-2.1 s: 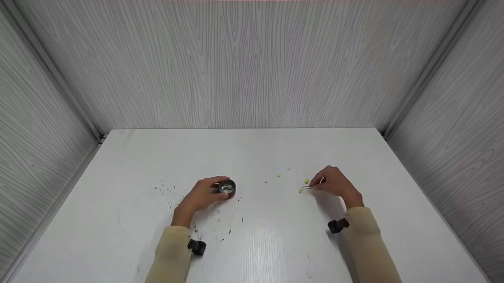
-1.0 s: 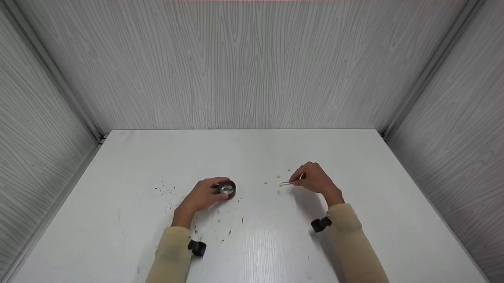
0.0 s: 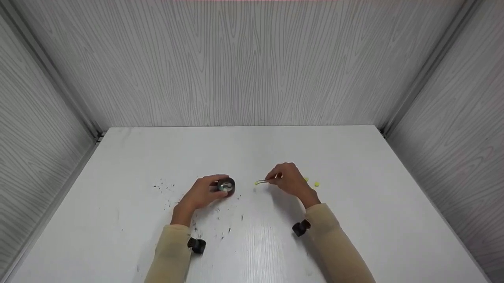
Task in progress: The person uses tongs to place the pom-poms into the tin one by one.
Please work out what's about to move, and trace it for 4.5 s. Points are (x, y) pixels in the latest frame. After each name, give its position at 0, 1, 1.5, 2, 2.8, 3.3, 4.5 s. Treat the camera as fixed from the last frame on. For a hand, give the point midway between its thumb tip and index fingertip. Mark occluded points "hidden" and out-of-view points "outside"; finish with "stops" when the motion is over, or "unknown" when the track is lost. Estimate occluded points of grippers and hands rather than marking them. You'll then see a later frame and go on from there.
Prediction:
metal tweezers: (269, 180) (248, 179) (243, 181) (247, 180) (275, 173) (293, 168) (316, 173)
small yellow pom-pom: (256, 183) (236, 182) (230, 185) hidden hidden hidden hidden
right hand: (264, 176) (244, 174) (240, 177) (243, 177) (271, 170) (290, 164) (311, 170)

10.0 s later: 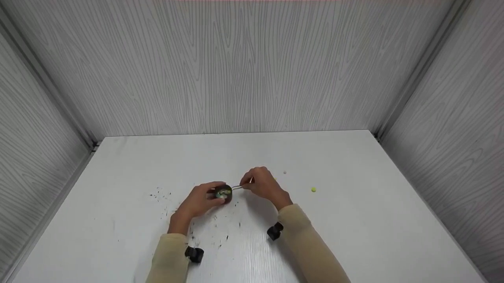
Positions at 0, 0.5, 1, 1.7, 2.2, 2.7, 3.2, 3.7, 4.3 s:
metal tweezers: (242, 186) (249, 184) (255, 185) (272, 183) (288, 182) (299, 180) (314, 179) (326, 183) (326, 185)
right hand: (238, 181) (245, 180) (251, 181) (268, 181) (284, 180) (295, 177) (309, 177) (322, 180) (323, 182)

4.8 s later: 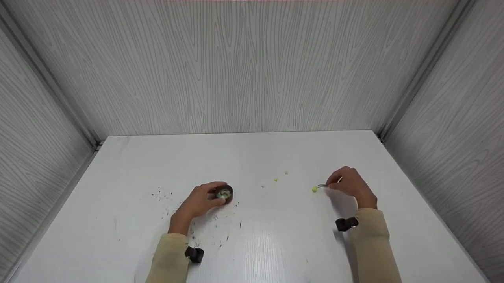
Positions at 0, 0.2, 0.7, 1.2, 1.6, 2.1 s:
metal tweezers: (328, 185) (327, 183) (324, 180) (321, 178) (310, 177) (285, 176)
large yellow pom-pom: (314, 189) (313, 188) (310, 184) (307, 181) (296, 181) (272, 181)
right hand: (325, 181) (324, 180) (321, 177) (317, 175) (307, 174) (281, 173)

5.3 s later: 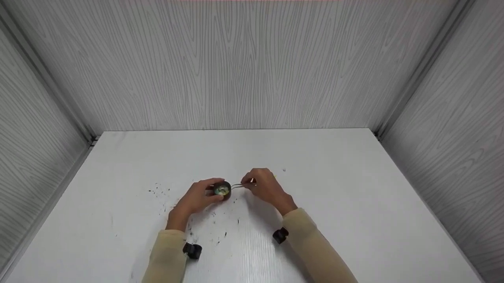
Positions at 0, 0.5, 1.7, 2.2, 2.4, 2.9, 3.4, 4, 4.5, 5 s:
metal tweezers: (243, 185) (262, 176) (273, 178) (272, 180) (272, 180) (270, 179) (267, 178) (248, 180) (235, 184) (235, 184)
tiny grayish pom-pom: (261, 183) (261, 183) (261, 183) (261, 184) (261, 184) (259, 183) (255, 182) (236, 185) hidden hidden
right hand: (239, 180) (258, 173) (269, 175) (269, 176) (270, 176) (268, 174) (264, 174) (245, 176) (232, 179) (233, 179)

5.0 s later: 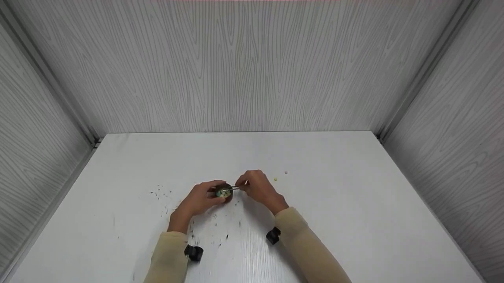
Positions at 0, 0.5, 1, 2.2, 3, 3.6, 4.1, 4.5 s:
metal tweezers: (237, 186) (244, 182) (260, 179) (286, 175) (287, 177) (285, 177) (279, 175) (274, 177)
small yellow pom-pom: (275, 179) (275, 179) (275, 179) (275, 179) (276, 180) (274, 180) (267, 178) (262, 180)
right hand: (235, 182) (241, 178) (257, 175) (283, 172) (283, 173) (281, 173) (275, 172) (270, 173)

